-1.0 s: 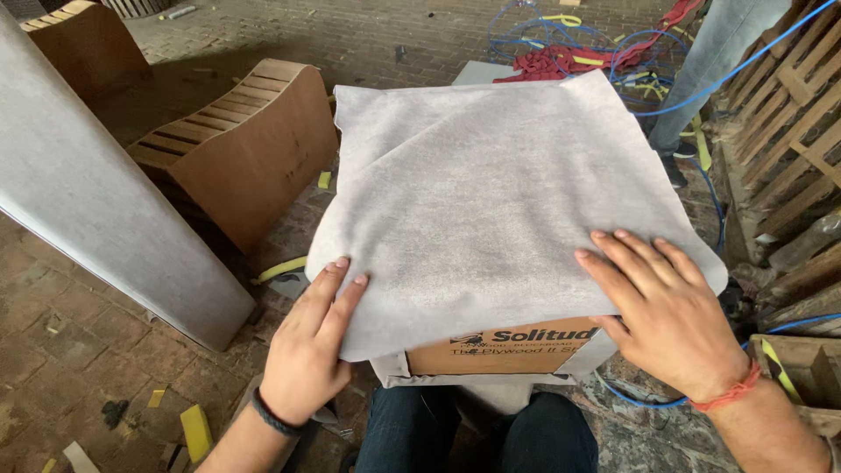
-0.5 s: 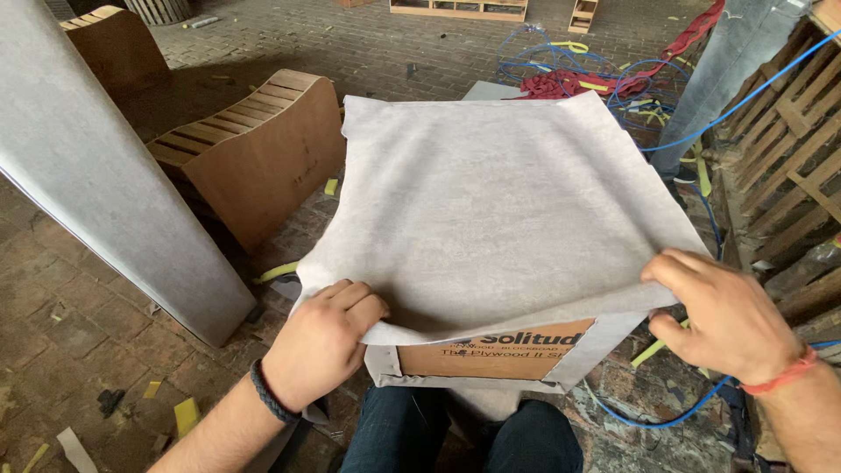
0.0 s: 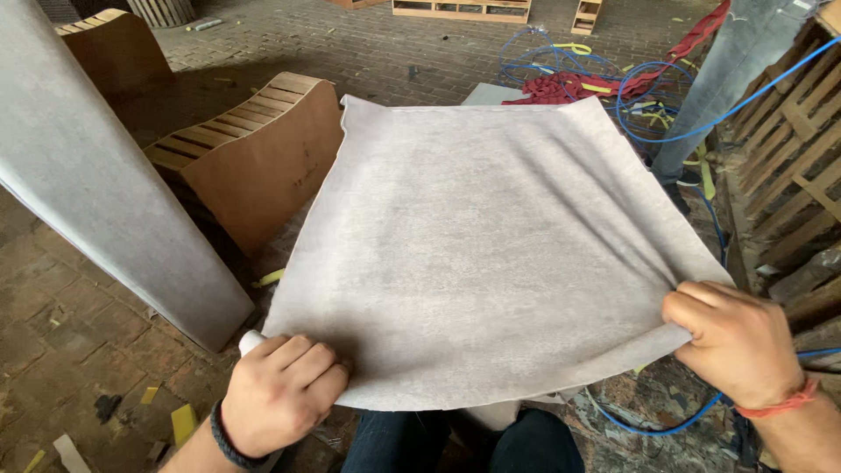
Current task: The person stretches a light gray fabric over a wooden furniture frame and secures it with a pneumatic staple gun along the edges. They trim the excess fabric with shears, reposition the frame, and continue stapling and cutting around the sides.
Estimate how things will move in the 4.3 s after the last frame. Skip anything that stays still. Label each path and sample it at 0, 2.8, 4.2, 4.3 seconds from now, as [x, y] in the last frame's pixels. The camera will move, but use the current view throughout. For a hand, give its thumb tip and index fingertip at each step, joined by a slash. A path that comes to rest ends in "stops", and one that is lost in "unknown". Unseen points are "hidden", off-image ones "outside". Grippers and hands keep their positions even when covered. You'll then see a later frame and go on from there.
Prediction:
left hand: [336, 377]/[341, 371] [629, 358]/[631, 353] [623, 363]/[622, 365] [625, 365]/[623, 366]
right hand: [681, 331]/[683, 317] outside outside outside

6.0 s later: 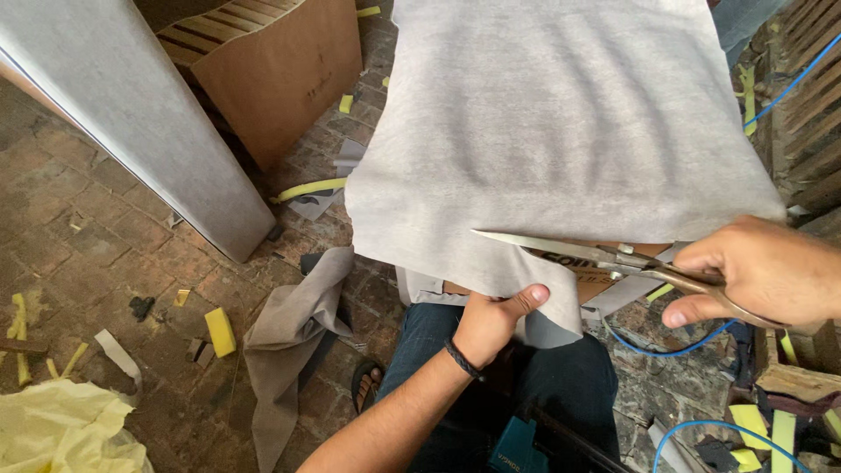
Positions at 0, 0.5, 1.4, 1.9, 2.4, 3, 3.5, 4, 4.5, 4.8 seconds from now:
light gray fabric sheet: [559, 131] [563, 126] [558, 108] [553, 106] [555, 97] [565, 132] [570, 120] [569, 128] [563, 124] [571, 125]
large brass-handled shears: [624, 261] [525, 254] [534, 127] [628, 76] stops
blue pneumatic staple gun: [523, 444] [523, 444] [523, 444] [523, 444] [523, 444] [523, 444] [509, 451] [520, 449] [579, 298] [595, 323]
wide gray fabric strip: [539, 302] [497, 296] [278, 245] hidden hidden hidden hidden hidden hidden hidden
left hand: [546, 289]/[538, 266] [541, 318]/[535, 290] [306, 230]/[308, 219] [390, 194]/[429, 170] [426, 220]/[412, 198] [534, 147]/[517, 129] [538, 234]/[603, 226] [535, 230]/[606, 214] [523, 235]/[621, 193] [463, 246]/[559, 182]
right hand: [671, 323]/[696, 311] [563, 318]/[593, 306] [543, 194]/[580, 208] [596, 192]/[609, 140] [586, 218]/[593, 195] [590, 242]/[588, 238] [519, 398]/[544, 385] outside/[543, 431] [566, 324]/[594, 299] [583, 346]/[595, 315]

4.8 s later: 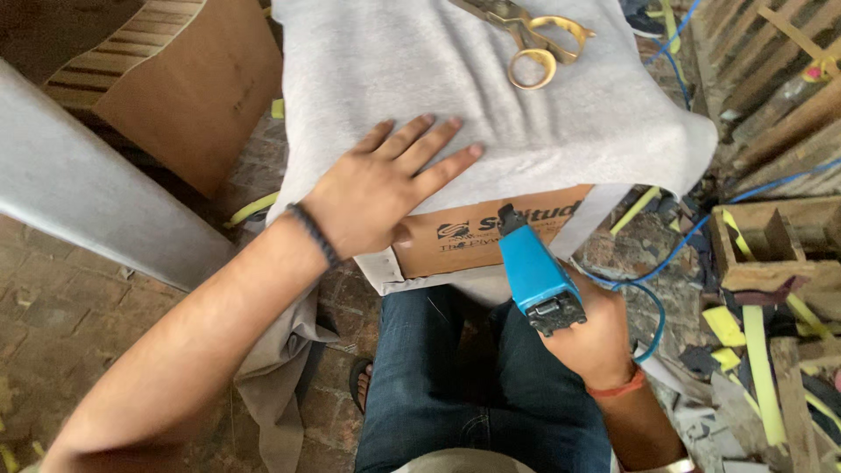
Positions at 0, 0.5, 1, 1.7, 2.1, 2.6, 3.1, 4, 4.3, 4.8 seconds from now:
light gray fabric sheet: [473, 85] [473, 75] [477, 80] [469, 63] [469, 63] [485, 56] [480, 62] [435, 73] stops
blue pneumatic staple gun: [539, 273] [448, 266] [417, 285] [538, 330] [530, 335] [557, 330] [557, 330] [529, 332] [539, 323] [629, 228]
left hand: [401, 230]/[470, 146] [341, 217]/[330, 216] [338, 235]/[339, 226] [485, 161]/[472, 86] [523, 143]/[517, 81] [525, 144]/[520, 85] [611, 162]/[653, 105] [637, 155]/[650, 128] [640, 158]/[652, 129] [642, 158]/[659, 133]
right hand: [537, 298]/[540, 266] [453, 276]/[469, 236] [427, 295]/[441, 251] [535, 365]/[543, 317] [537, 337]/[540, 314] [701, 105]/[678, 83] [694, 134]/[667, 103] [526, 374]/[546, 327] [526, 349]/[547, 310] [582, 263]/[595, 253]

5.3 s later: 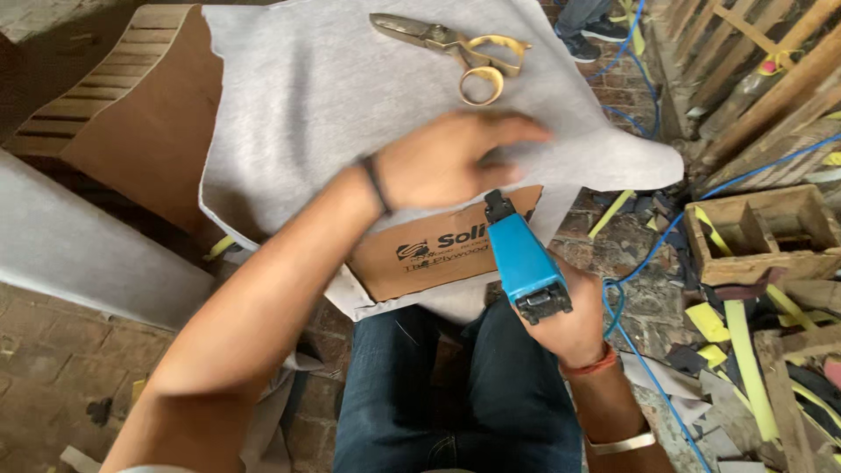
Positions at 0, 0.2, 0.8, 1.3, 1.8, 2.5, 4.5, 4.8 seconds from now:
light gray fabric sheet: [394, 99] [394, 99] [394, 99] [394, 99] [394, 99] [394, 119] [377, 127] [380, 126]
box-shaped plywood furniture frame: [440, 246] [440, 246] [440, 246] [440, 246] [440, 246] [424, 239] [382, 200] [382, 200]
large brass-handled shears: [455, 43] [455, 43] [455, 43] [455, 43] [455, 43] [455, 43] [443, 24] [545, 90]
blue pneumatic staple gun: [523, 260] [505, 266] [402, 299] [487, 312] [501, 341] [511, 337] stops
left hand: [506, 180]/[536, 132] [362, 232]/[362, 148] [325, 257]/[343, 172] [326, 268]/[313, 198] [323, 243]/[304, 206] [348, 43]/[325, 11] [514, 243]/[543, 210] [506, 284]/[524, 273]
right hand: [511, 281]/[519, 255] [502, 282]/[505, 260] [417, 310]/[426, 272] [501, 342]/[508, 306] [521, 384]/[511, 349] [428, 140]/[447, 87] [498, 40]/[482, 15] [590, 139]/[617, 114]

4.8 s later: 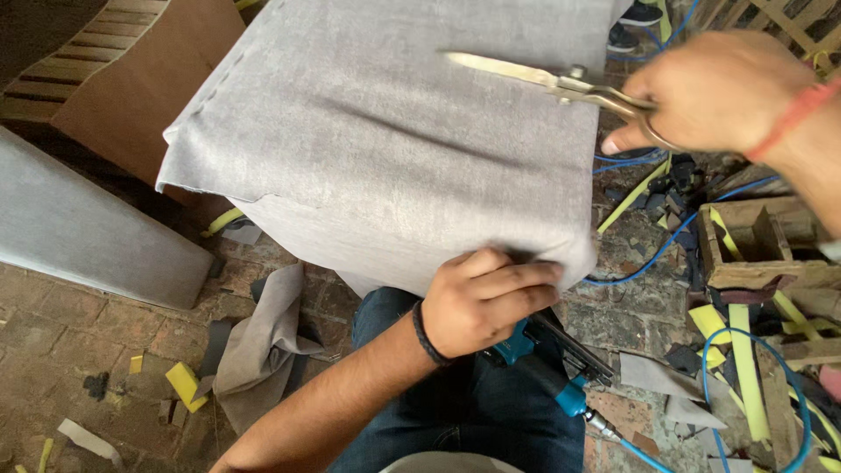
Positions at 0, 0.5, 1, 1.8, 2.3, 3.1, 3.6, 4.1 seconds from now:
light gray fabric sheet: [401, 125] [406, 133] [404, 132] [416, 100] [398, 93] [410, 92] [413, 82] [403, 87]
large brass-handled shears: [578, 87] [706, 366] [671, 304] [584, 245] [547, 228] [554, 230] [464, 214] [368, 195]
thin gray fabric strip: hidden hidden hidden [533, 276] [409, 218] [425, 217] [410, 227] [382, 261]
left hand: [526, 303]/[548, 294] [576, 294]/[581, 303] [592, 288]/[592, 294] [573, 337]/[553, 328] [420, 263]/[442, 242] [417, 211]/[425, 220] [416, 240]/[404, 260] [398, 297]/[383, 301]
right hand: [623, 145]/[654, 118] [744, 469]/[726, 414] [709, 379]/[727, 349] [625, 302]/[648, 290] [591, 275]/[616, 271] [615, 267]/[639, 270] [514, 235]/[556, 252] [414, 222]/[466, 229]

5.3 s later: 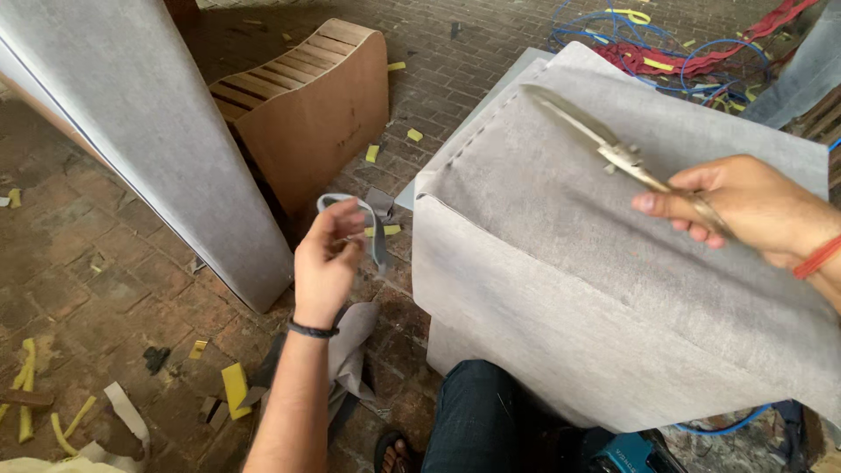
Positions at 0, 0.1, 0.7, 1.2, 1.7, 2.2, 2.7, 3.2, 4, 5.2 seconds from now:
light gray fabric sheet: [618, 204] [618, 204] [615, 226] [645, 212] [651, 209] [656, 213] [655, 202] [659, 212] [645, 208] [631, 203]
box-shaped plywood furniture frame: [591, 276] [591, 276] [588, 281] [623, 274] [633, 268] [622, 266] stops
large brass-handled shears: [626, 162] [665, 154] [690, 152] stops
left hand: [355, 242]/[357, 201] [395, 221]/[401, 182] [437, 163]/[442, 163] [475, 190]/[472, 189] [469, 259]/[516, 215] [511, 217]/[522, 198] [511, 208]/[515, 192] [517, 214]/[516, 204] [512, 208]/[516, 171] [551, 228]/[551, 201]
right hand: [632, 204]/[650, 222] [655, 196]/[682, 209] [781, 346]/[793, 318] outside/[822, 269] outside/[830, 241] [529, 240]/[554, 201] [534, 207]/[532, 199] [534, 237]/[528, 223] [569, 195]/[577, 180] [665, 249]/[658, 221]

